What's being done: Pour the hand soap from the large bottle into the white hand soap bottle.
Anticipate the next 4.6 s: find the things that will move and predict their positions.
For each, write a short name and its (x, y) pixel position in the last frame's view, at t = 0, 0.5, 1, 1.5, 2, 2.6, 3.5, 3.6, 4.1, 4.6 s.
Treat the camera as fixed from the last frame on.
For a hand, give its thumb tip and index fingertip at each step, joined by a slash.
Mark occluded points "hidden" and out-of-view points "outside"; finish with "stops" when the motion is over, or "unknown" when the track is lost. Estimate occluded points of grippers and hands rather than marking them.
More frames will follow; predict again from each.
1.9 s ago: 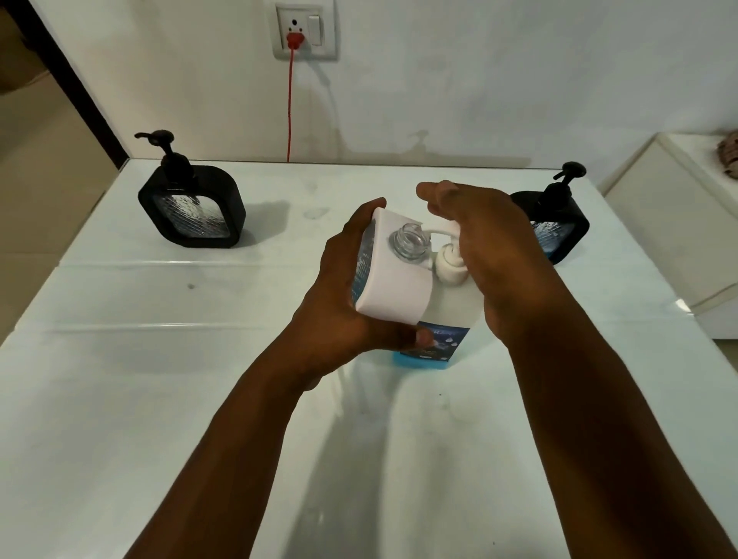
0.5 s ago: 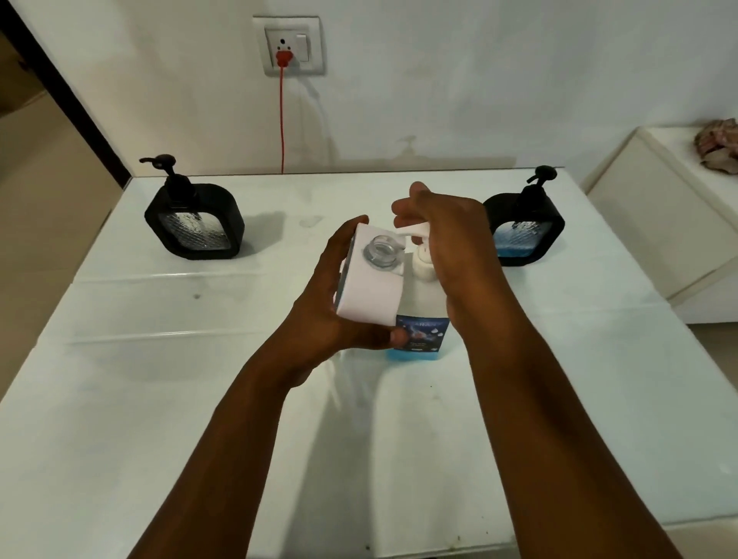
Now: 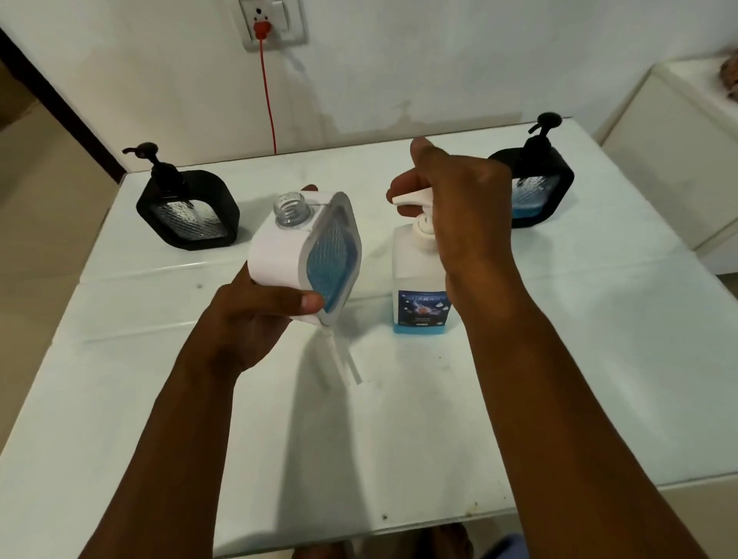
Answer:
white soap bottle with clear window: (306, 256) (315, 251) (370, 245) (367, 243) (373, 246) (366, 240) (373, 245) stops
left hand: (320, 336)/(332, 242) (357, 317)/(343, 225) (410, 305)/(360, 190) (409, 308)/(356, 186) (418, 312)/(365, 187) (408, 310)/(358, 185) (417, 315)/(365, 186) (420, 315)/(367, 186) (416, 312)/(364, 181) (419, 308)/(365, 182)
right hand: (423, 138)/(397, 181) (432, 108)/(401, 157) (402, 147)/(398, 179) (392, 195)/(388, 168) (399, 174)/(382, 172) (385, 184)/(368, 187) (403, 181)/(385, 188) (403, 174)/(389, 179) (405, 178)/(386, 182) (403, 178)/(379, 175)

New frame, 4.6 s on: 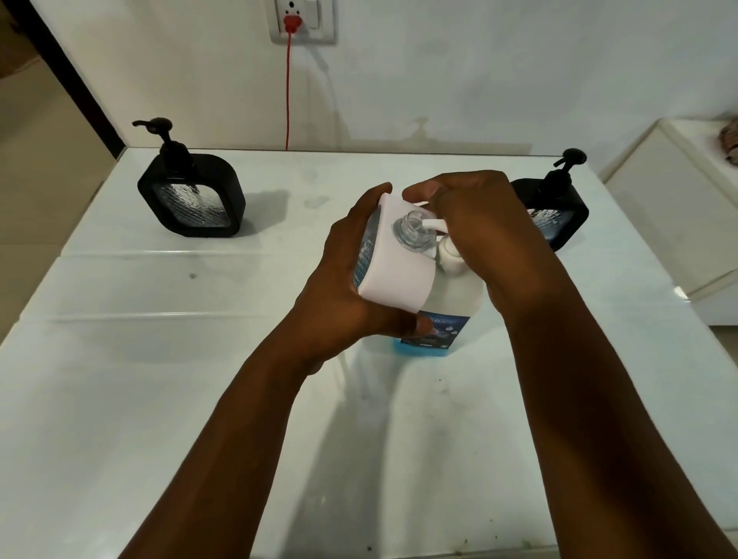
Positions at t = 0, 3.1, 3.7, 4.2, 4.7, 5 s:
right hand: (429, 193)/(404, 187) (413, 197)/(409, 196) (425, 187)/(403, 193) (417, 196)/(399, 193) (429, 170)/(409, 188) (413, 200)/(406, 214)

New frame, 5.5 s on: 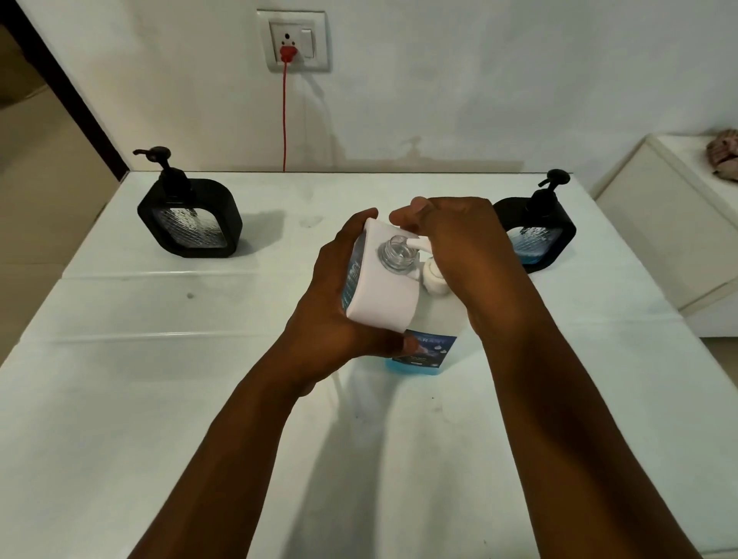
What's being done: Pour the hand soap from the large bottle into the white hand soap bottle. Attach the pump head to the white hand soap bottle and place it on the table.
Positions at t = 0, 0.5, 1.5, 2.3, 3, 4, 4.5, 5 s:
white soap bottle with clear window: (383, 277) (383, 277) (382, 276) (380, 277) (382, 277) (321, 279) (247, 274) (163, 269)
left hand: (427, 350)/(375, 216) (420, 350)/(373, 218) (426, 348)/(377, 218) (426, 349)/(374, 218) (423, 348)/(373, 216) (335, 338)/(339, 243) unknown
right hand: (408, 221)/(403, 214) (416, 197)/(398, 217) (402, 216)/(394, 214) (417, 195)/(398, 212) (403, 228)/(404, 211) (441, 172)/(405, 197) unknown

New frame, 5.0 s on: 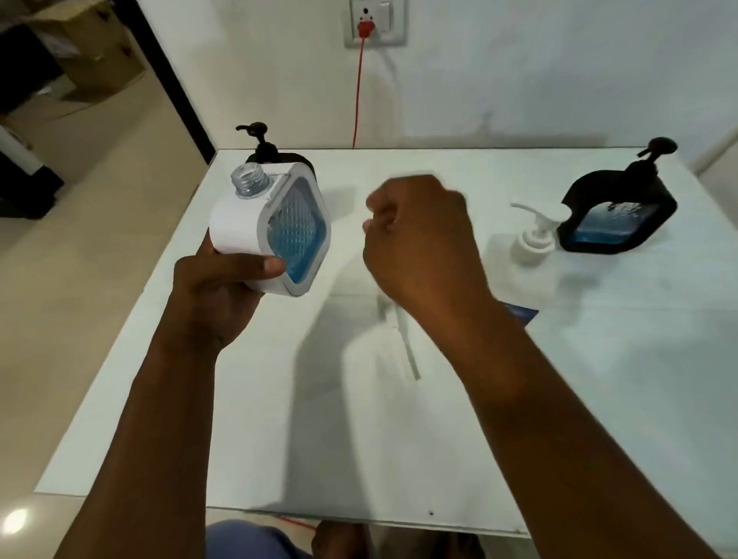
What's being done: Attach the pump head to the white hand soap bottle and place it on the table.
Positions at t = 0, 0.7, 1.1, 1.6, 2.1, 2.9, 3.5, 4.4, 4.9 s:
white soap bottle with clear window: (272, 228) (312, 246) (310, 246) (372, 258) (376, 256) (359, 248) (360, 254) stops
white pump head with tube: (398, 323) (381, 271) (369, 231) (414, 100) (394, 134) (355, 201) (362, 209) (364, 213) (366, 215)
left hand: (288, 282)/(282, 196) (333, 285)/(318, 205) (338, 279)/(313, 206) (397, 307)/(375, 214) (403, 303)/(380, 208) (395, 277)/(363, 201) (396, 282)/(366, 208) (394, 290)/(367, 211) (394, 284)/(371, 212)
right hand: (371, 219)/(368, 204) (363, 312)/(383, 268) (350, 246)/(371, 207) (397, 116)/(449, 83) (386, 152)/(425, 123) (355, 210)/(375, 196) (358, 211)/(372, 188) (350, 224)/(381, 199) (355, 220)/(376, 192)

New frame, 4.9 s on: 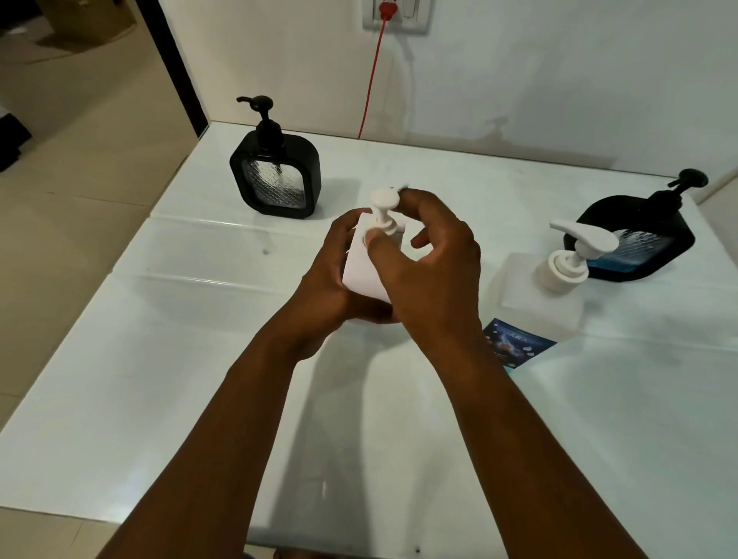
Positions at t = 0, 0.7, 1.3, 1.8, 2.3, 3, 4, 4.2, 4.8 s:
white soap bottle with clear window: (366, 264) (358, 257) (365, 265) (349, 242) (340, 240) outside (668, 294) (652, 292) (658, 290)
white pump head with tube: (383, 219) (370, 212) (383, 221) (357, 193) (362, 181) outside (708, 263) (691, 256) (692, 252)
left hand: (401, 297)/(382, 213) (395, 287)/(370, 205) (401, 297)/(381, 213) (379, 273)/(360, 194) (341, 257)/(354, 206) (346, 185)/(360, 182) (619, 323)/(572, 197) (580, 362)/(552, 252) (553, 338)/(555, 254)
right hand: (369, 222)/(393, 192) (363, 219)/(396, 196) (367, 217)/(395, 203) (377, 210)/(395, 170) (290, 275)/(362, 188) (499, 28)/outside (599, 296)/(718, 262) (591, 295)/(704, 258) (592, 292)/(720, 250)

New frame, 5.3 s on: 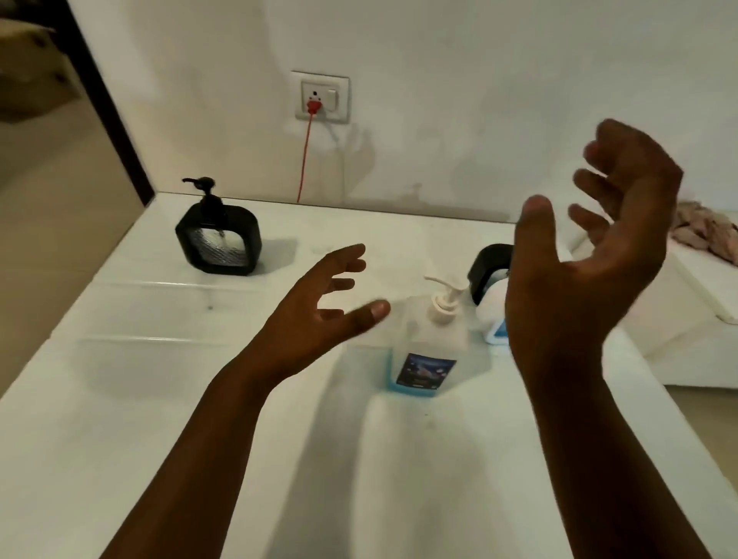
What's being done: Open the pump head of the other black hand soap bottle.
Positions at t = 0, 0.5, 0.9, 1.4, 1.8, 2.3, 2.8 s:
black soap bottle with pump: (219, 237) (219, 237) (219, 237) (229, 239) (244, 256) (296, 326) (308, 331)
left hand: (382, 307)/(366, 244) (228, 284)/(188, 265) (240, 228)/(180, 183) (230, 244)/(222, 216) (264, 256)/(229, 215) (315, 333)/(297, 297) (318, 350)/(313, 316)
right hand: (539, 204)/(608, 145) (250, 357)/(277, 316) (254, 371)/(283, 340) (255, 370)/(281, 337) (265, 355)/(288, 310) (305, 304)/(323, 258) (289, 310)/(321, 290)

